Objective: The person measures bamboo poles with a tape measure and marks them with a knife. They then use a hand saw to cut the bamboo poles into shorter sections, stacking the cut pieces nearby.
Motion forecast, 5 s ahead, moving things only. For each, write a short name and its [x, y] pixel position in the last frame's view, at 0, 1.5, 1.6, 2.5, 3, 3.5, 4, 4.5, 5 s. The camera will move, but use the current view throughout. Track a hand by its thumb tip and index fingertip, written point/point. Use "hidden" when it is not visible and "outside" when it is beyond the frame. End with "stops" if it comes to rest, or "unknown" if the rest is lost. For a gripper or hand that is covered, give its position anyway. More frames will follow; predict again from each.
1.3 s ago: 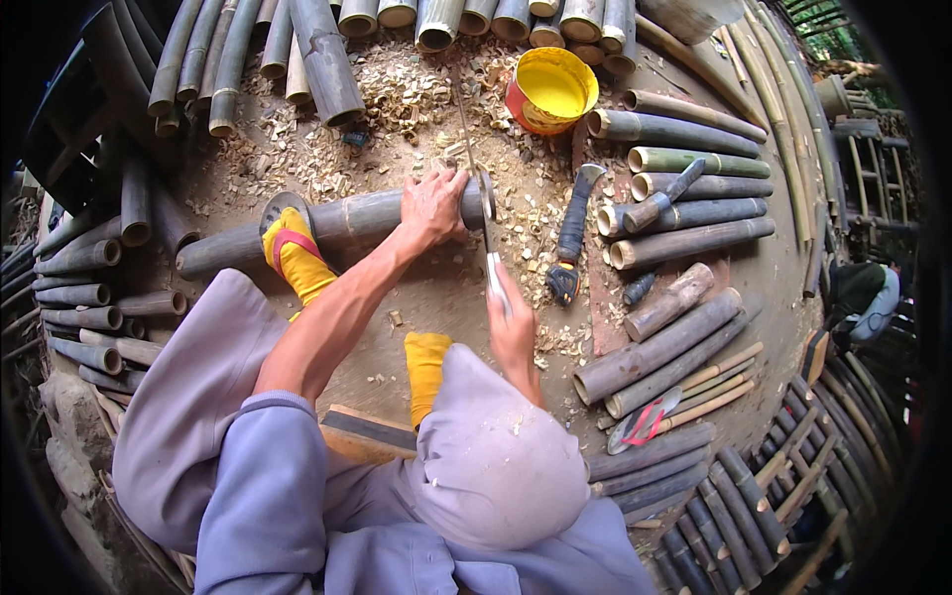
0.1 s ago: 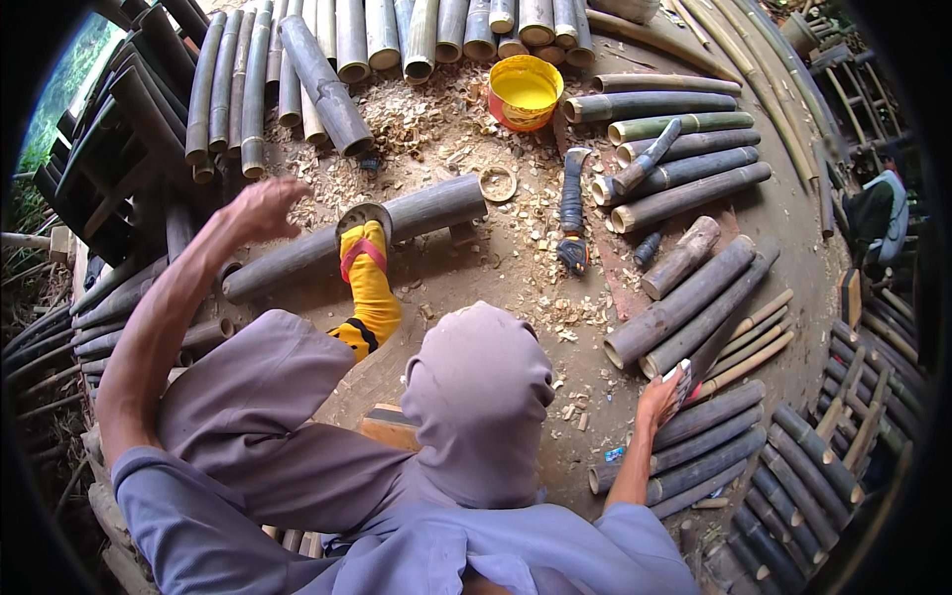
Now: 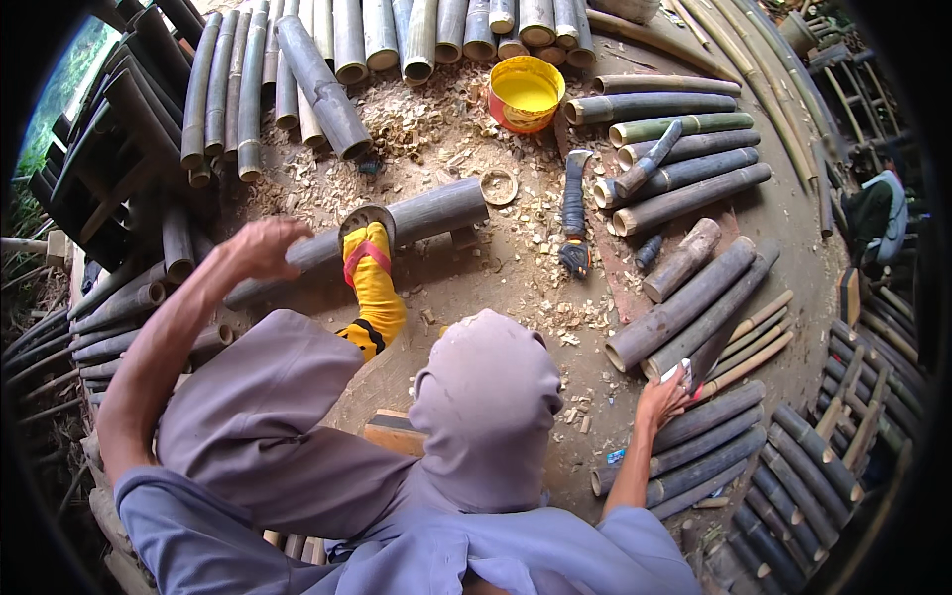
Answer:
thick gray bamboo pole: [357, 238] [370, 263] [377, 270] [384, 94] stops
thick dark gray bamboo pole: [717, 309] [717, 309] [717, 309] [717, 309] [717, 309] [717, 309] [730, 299] [723, 309] [436, 157]
left hand: [294, 278]/[309, 242] [357, 270]/[369, 267] [364, 275]/[375, 272] [368, 253]/[372, 242] [373, 282]/[375, 274] [387, 292]/[389, 285] [382, 293]/[383, 286] [391, 286]/[394, 279] [417, 139]/[418, 114]
right hand: [662, 374]/[681, 358] [514, 276]/[497, 219] [518, 289]/[504, 231] [454, 196]/[474, 161] [656, 424]/[673, 415] [654, 378]/[675, 344] [696, 338]/[718, 335] [695, 327]/[695, 322] [502, 327]/[538, 274]

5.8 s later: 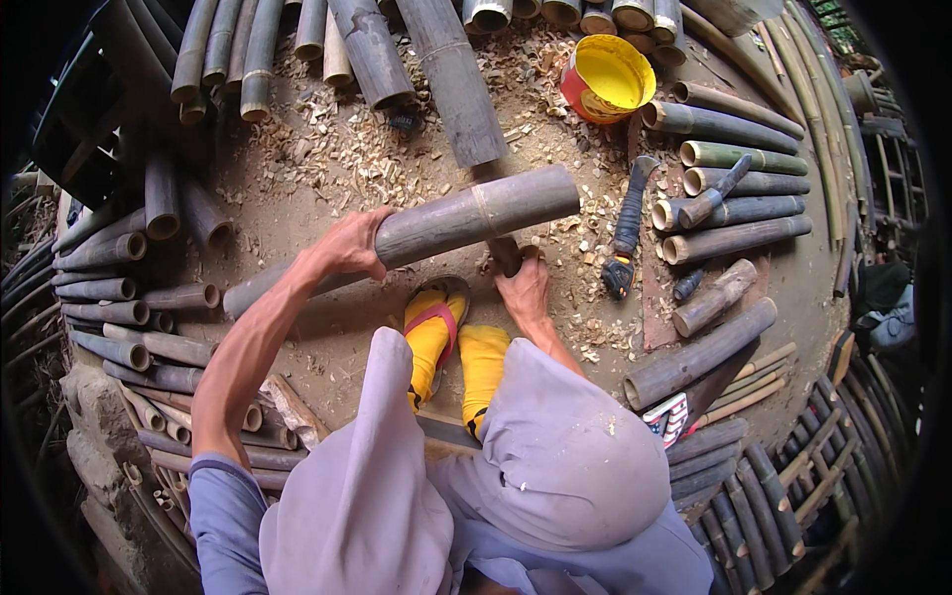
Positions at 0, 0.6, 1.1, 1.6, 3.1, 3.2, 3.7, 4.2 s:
black and yellow tape measure: [616, 277] [616, 277] [601, 280] [435, 309] [447, 279] [443, 275] [564, 225] [593, 217]
left hand: [377, 275]/[394, 221] [401, 280]/[405, 226] [427, 269]/[418, 220] [433, 300]/[436, 306] [237, 300]/[240, 301] [240, 296]/[243, 297] [249, 284]/[235, 278] [519, 235]/[545, 218]
right hand: [495, 265]/[521, 253] [612, 294]/[617, 252] [598, 283]/[606, 268] [443, 312]/[453, 286] [465, 272]/[491, 241] [453, 271]/[479, 240] [560, 225]/[592, 202] [572, 219]/[603, 200]

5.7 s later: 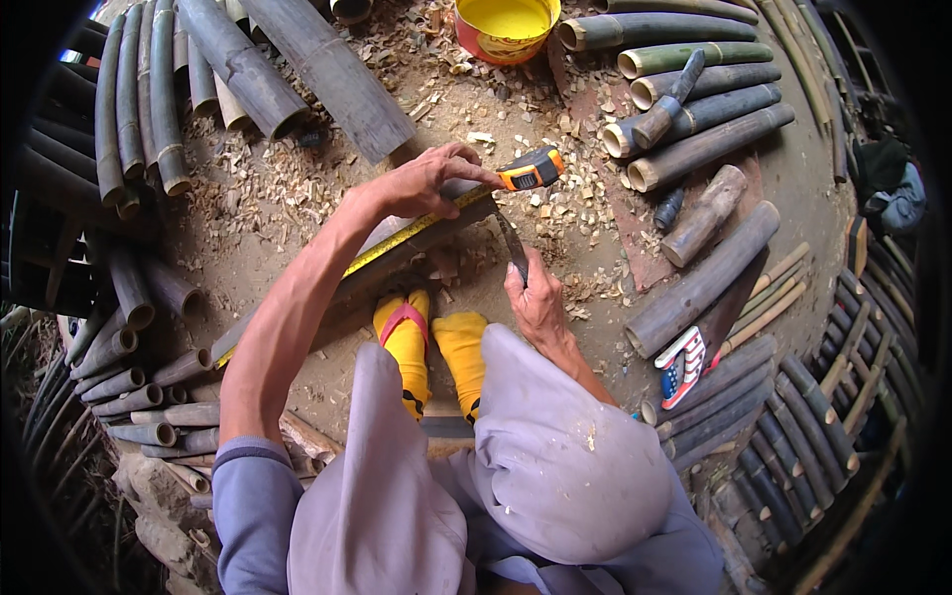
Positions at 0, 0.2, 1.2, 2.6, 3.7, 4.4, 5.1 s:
thick gray bamboo pole: [327, 62] [327, 62] [327, 62] [327, 62] [301, 61] [254, 56] [254, 56]
black and yellow tape measure: [533, 170] [532, 173] [532, 171] [526, 177] [545, 313] [575, 316] [575, 316]
knife with black wrapped handle: [513, 245] [510, 243] [512, 247] [621, 271] stops
left hand: [449, 216]/[502, 185] [449, 217]/[502, 186] [449, 218]/[503, 187] [452, 219]/[500, 190] [391, 148]/[386, 95] [371, 276]/[371, 212] [458, 229]/[448, 165]
right hand: [514, 271]/[519, 244] [509, 266]/[515, 237] [510, 263]/[514, 238] [559, 215]/[557, 161] [546, 322]/[563, 301] [672, 360]/[694, 345] [682, 354]/[702, 348]

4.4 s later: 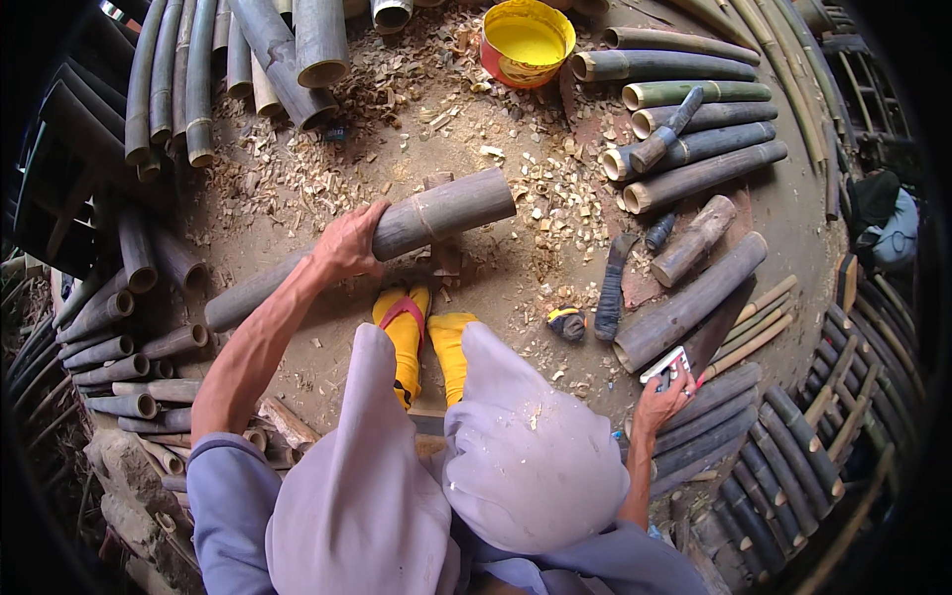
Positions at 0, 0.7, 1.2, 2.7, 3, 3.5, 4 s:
hand saw with white handle: [702, 339] [716, 336] [687, 301] [516, 266] [522, 302] [520, 287] [517, 253]
thick dark gray bamboo pole: [364, 241] [349, 252] [352, 256] [356, 253] stops
left hand: [377, 269]/[384, 209] [464, 232]/[462, 172] [472, 248]/[467, 200] [493, 211]/[470, 200] [481, 243]/[466, 202] stops
right hand: [658, 377]/[680, 362] [668, 375]/[688, 370] [654, 409]/[670, 392] [527, 381]/[542, 346] [535, 407]/[551, 374] [527, 382]/[541, 348] [524, 352]/[532, 328]

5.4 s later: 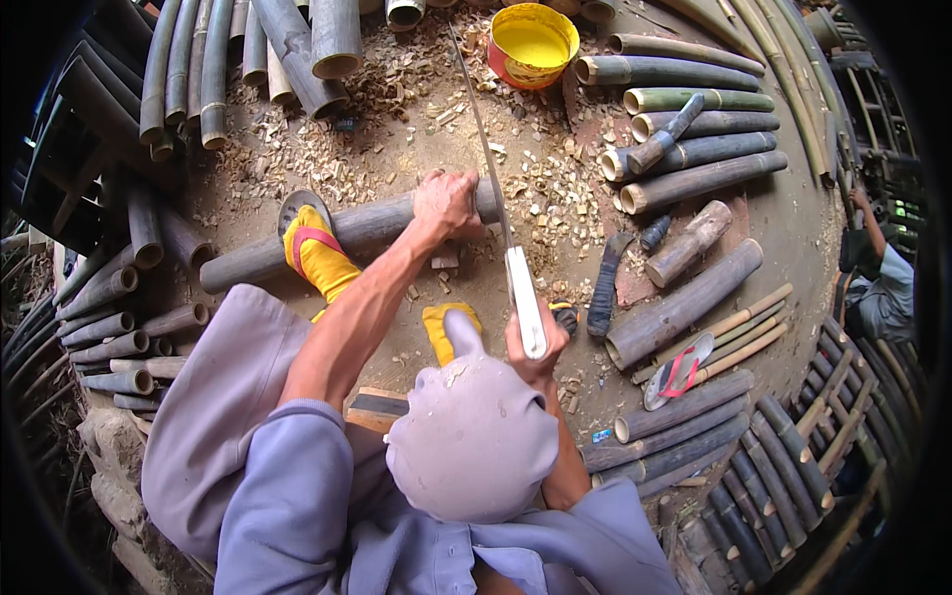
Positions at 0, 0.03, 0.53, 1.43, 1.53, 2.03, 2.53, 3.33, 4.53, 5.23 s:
hand saw with white handle: [501, 208] [498, 208] [494, 210] [498, 198] [502, 252] [503, 269] [502, 272] [489, 198] [506, 302] [492, 227]
left hand: [471, 217]/[462, 187] [470, 217]/[461, 186] [465, 216]/[460, 187] [472, 215]/[464, 187] [457, 214]/[448, 188] [457, 213]/[451, 183] [456, 213]/[450, 186] [464, 209]/[460, 181] [454, 209]/[445, 179] [466, 206]/[460, 179]
right hand: [516, 332]/[523, 312] [514, 326]/[519, 307] [515, 333]/[523, 315] [513, 314]/[523, 291] [522, 376]/[534, 352] [526, 383]/[537, 358] [527, 393]/[541, 364] [511, 315]/[522, 289] [529, 415]/[544, 386] [521, 345]/[528, 325]

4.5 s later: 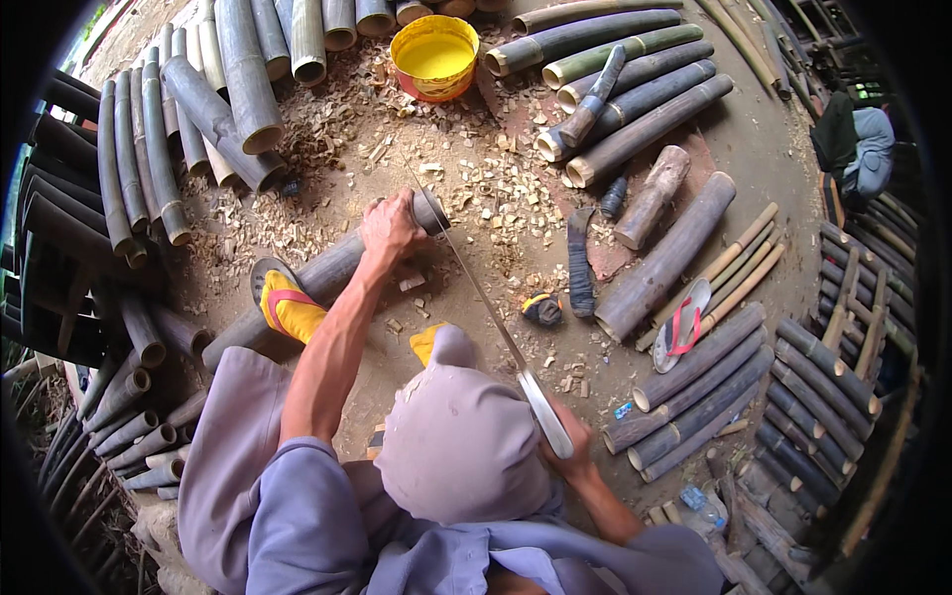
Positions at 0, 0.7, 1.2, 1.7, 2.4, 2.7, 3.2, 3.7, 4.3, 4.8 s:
hand saw with white handle: [491, 312] [462, 243] [466, 243] [468, 238] [477, 262] [470, 238] [471, 238] [477, 255] [456, 214] [455, 218]
right hand: [537, 417]/[545, 386] [515, 351]/[518, 330] [518, 342]/[521, 317] [516, 339]/[519, 321] [527, 374]/[530, 356] [512, 331]/[515, 316] [513, 332]/[517, 322] [509, 326]/[513, 315] [499, 315]/[502, 307] [498, 315]/[500, 302]

